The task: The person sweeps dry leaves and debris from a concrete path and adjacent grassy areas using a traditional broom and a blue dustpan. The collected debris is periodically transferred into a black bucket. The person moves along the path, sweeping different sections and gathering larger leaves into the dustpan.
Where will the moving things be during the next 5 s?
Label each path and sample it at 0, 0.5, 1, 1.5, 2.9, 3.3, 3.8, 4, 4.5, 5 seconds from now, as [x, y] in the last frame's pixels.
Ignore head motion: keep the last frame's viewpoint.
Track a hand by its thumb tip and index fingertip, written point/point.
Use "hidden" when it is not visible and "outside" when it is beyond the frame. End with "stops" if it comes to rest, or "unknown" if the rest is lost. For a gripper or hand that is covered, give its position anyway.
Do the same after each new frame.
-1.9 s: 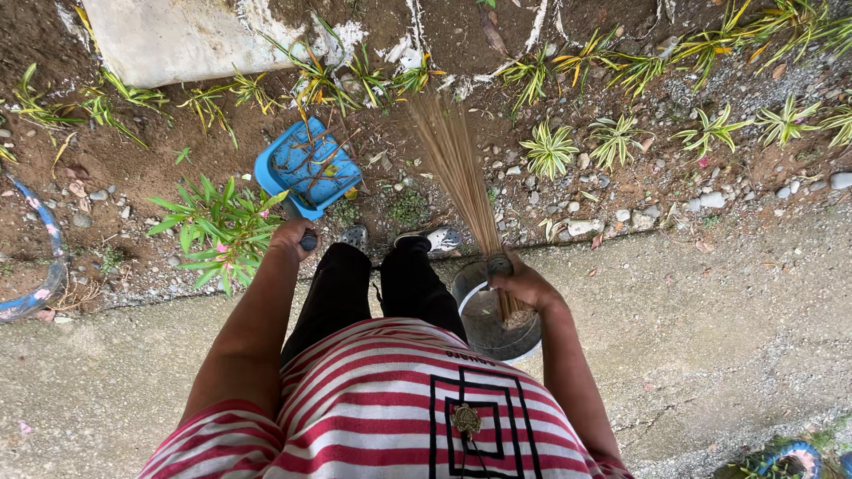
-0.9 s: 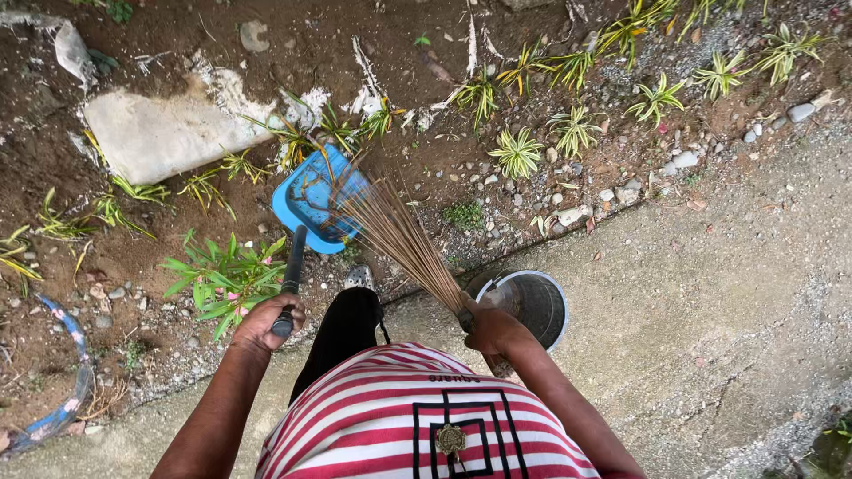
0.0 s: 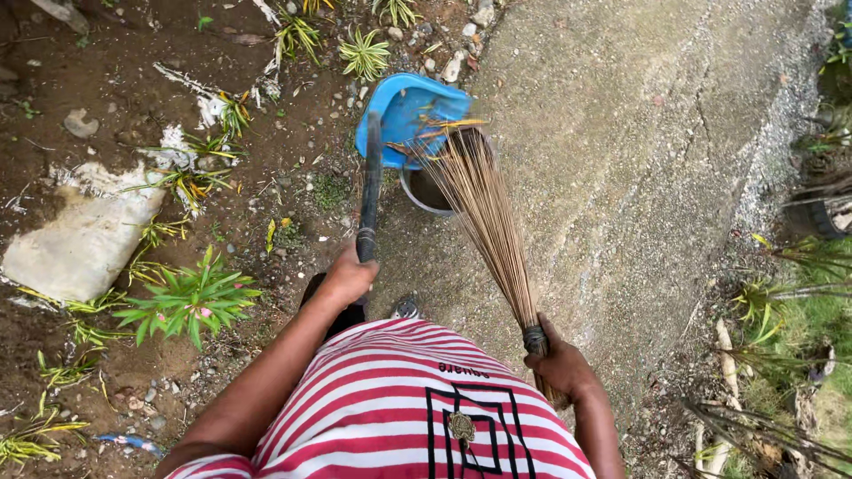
blue long-handled dustpan: [403, 122] [449, 122] [411, 119] [344, 173] [110, 261] [111, 267] [106, 268] [102, 278] [78, 321] [50, 467]
traditional stick broom: [493, 246] [506, 280] [481, 263] [504, 299] [243, 245] [208, 210] [156, 230] [204, 201] [90, 275] outside
left hand: [374, 264]/[363, 244] [390, 277]/[371, 234] [356, 303]/[341, 259] [349, 294]/[332, 268] [156, 305]/[156, 306] [148, 293]/[153, 297] [146, 293]/[152, 295] [136, 297]/[138, 299] [102, 355]/[105, 357] outside
right hand: [528, 362]/[543, 313] [546, 393]/[558, 343] [525, 366]/[538, 314] [591, 444]/[593, 371] [244, 282]/[272, 265] [251, 260]/[271, 236] [202, 252]/[219, 244] [221, 242]/[241, 229] [150, 277]/[158, 252] [10, 384]/outside

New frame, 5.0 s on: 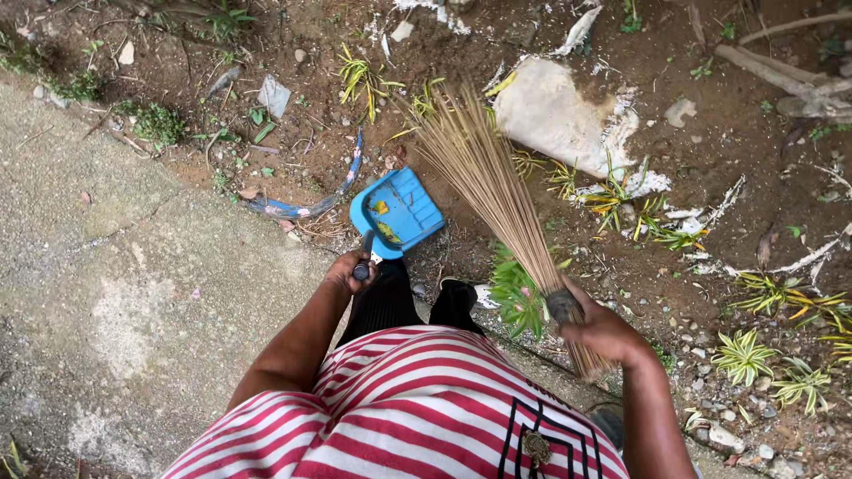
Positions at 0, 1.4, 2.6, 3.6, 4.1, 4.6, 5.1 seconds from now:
blue long-handled dustpan: [395, 214] [294, 231] [83, 194] [84, 180] [58, 191] [37, 205] [43, 211]
traditional stick broom: [507, 220] [334, 296] [197, 170] [92, 221] [74, 225] [84, 156] [96, 187]
left hand: [373, 250]/[374, 254] [296, 245]/[298, 248] [63, 222]/[69, 227] [58, 213]/[70, 216] [11, 241]/[22, 243] outside [12, 254]/[26, 256]
right hand: [560, 335]/[564, 272] [380, 386]/[388, 329] [173, 232]/[217, 205] [106, 317]/[140, 263] [85, 304]/[124, 257] [90, 225]/[121, 179] [81, 280]/[132, 235]

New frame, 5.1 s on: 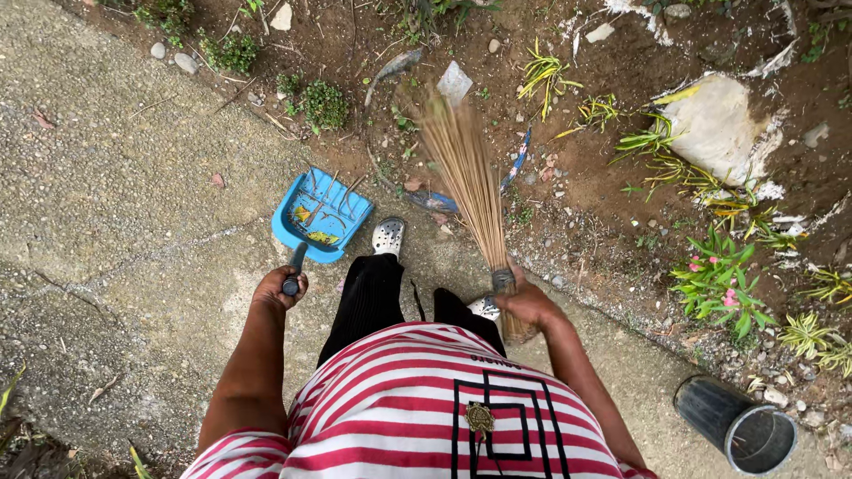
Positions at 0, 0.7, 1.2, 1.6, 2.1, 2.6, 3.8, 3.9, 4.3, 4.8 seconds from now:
blue long-handled dustpan: [319, 217] [312, 241] [205, 197] [85, 124] [49, 69] [33, 61] outside outside outside outside
traditional stick broom: [477, 206] [427, 287] [331, 261] [298, 238] [142, 132] [59, 121] outside outside outside outside
left hand: [299, 264]/[301, 265] [281, 270]/[279, 269] [158, 248]/[157, 249] [60, 166]/[59, 166] [44, 112]/[45, 112] [55, 102]/[57, 107] outside outside outside outside
right hand: [493, 304]/[512, 256] [420, 354]/[444, 316] [363, 387]/[384, 329] [282, 307]/[319, 285] [122, 185]/[174, 167] [70, 182]/[125, 146] [166, 21]/[201, 37] [161, 14]/[197, 30] outside outside

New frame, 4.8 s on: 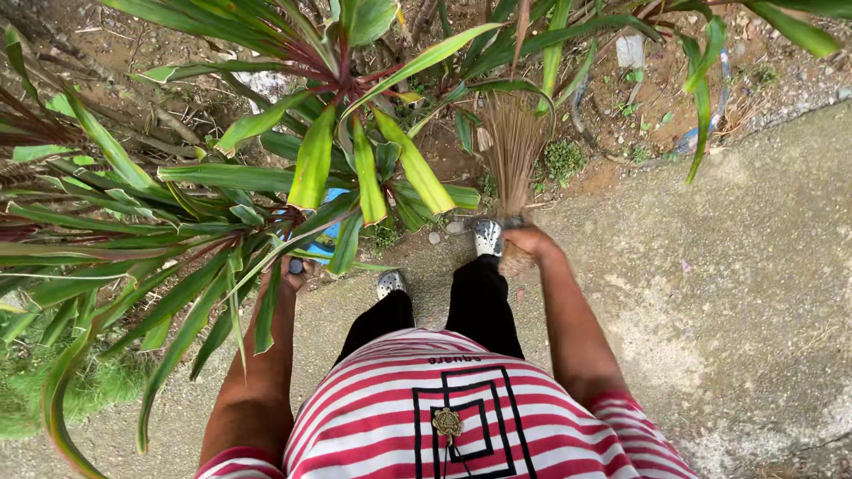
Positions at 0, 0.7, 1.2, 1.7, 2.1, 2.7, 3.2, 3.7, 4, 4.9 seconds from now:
blue long-handled dustpan: [319, 229] [331, 231] [321, 232] [312, 243] [399, 220] [717, 195] outside outside outside outside
traditional stick broom: [514, 176] [471, 216] [448, 259] [400, 268] [506, 258] [820, 297] outside outside outside outside
left hand: [295, 233]/[295, 234] [326, 232]/[328, 221] [275, 240]/[286, 235] [282, 265]/[286, 267] [351, 284]/[351, 287] [610, 240]/[605, 245] [828, 184]/[817, 189] outside outside outside
right hand: [494, 236]/[503, 230] [450, 275]/[462, 266] [469, 313]/[474, 269] [419, 308]/[415, 264] [546, 343]/[540, 290] [789, 397]/[808, 356] outside outside outside outside

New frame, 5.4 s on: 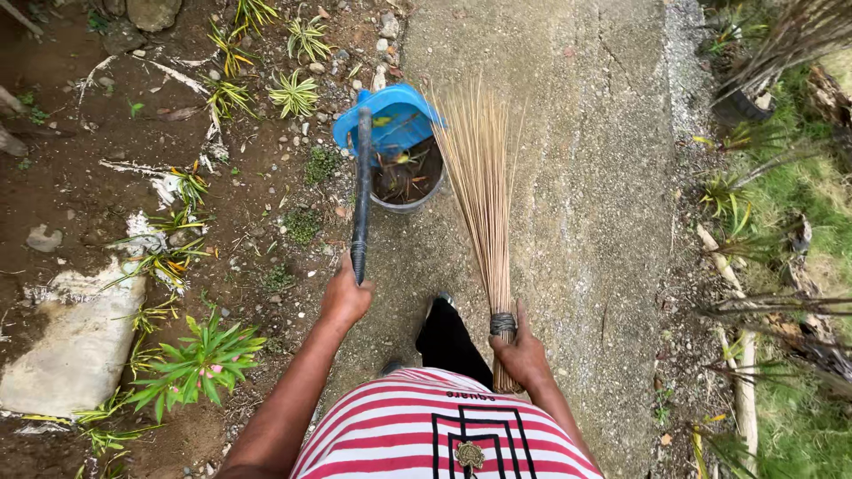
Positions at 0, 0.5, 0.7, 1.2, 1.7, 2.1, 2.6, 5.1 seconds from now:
blue long-handled dustpan: [385, 121] [380, 46] [348, 22] [319, 35] [345, 74] [385, 30] outside outside
traditional stick broom: [487, 226] [549, 153] [605, 111] [497, 97] [458, 103] [470, 47] outside outside
black plastic bucket: [405, 172] [405, 172] [405, 172] [405, 172] [395, 189] [429, 149] [487, 19] outside
left hand: [366, 284]/[345, 249] [351, 217]/[329, 195] [330, 182]/[322, 172] [314, 144]/[315, 145] [344, 142]/[347, 148] [371, 95]/[374, 104] outside outside
right hand: [493, 339]/[525, 301] [587, 255]/[606, 224] [600, 218]/[621, 203] [478, 151]/[483, 156] [432, 153]/[440, 154] [451, 86]/[453, 89] outside outside

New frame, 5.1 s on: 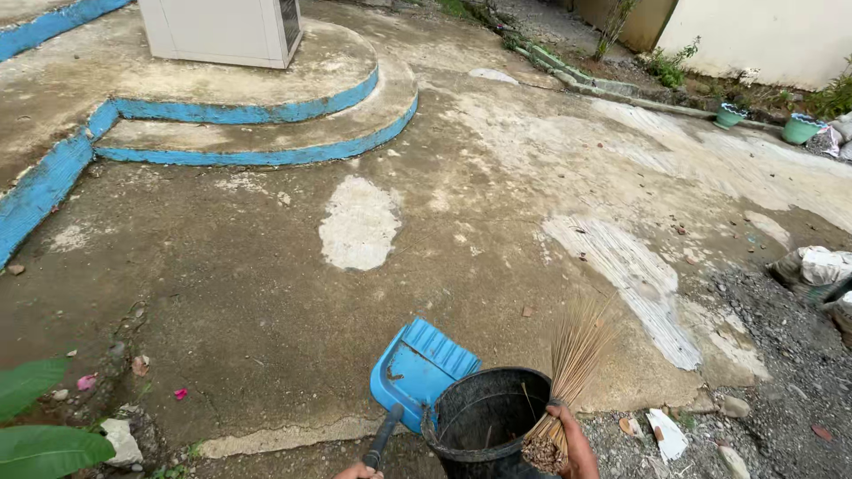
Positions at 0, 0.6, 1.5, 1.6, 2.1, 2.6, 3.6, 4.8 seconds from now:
blue long-handled dustpan: [418, 375] [446, 219] [469, 68] [472, 60] [482, 36] [473, 15] outside outside
traditional stick broom: [567, 386] [555, 211] [537, 87] [537, 84] [529, 56] [515, 36] [500, 11] outside
black plastic bucket: [493, 428] [504, 213] [500, 82] [502, 78] [504, 51] [493, 29] [487, 5] outside
left hand: [378, 464]/[386, 468] [421, 258]/[425, 263] [452, 90]/[457, 95] [455, 80]/[459, 84] [468, 49]/[472, 51] [465, 25]/[468, 28] [467, 1]/[468, 2] outside
right hand: [556, 404]/[546, 412] [541, 221]/[537, 226] [528, 99]/[525, 103] [527, 94]/[525, 98] [524, 64]/[521, 67] [512, 41]/[509, 44] [498, 13]/[496, 17] outside

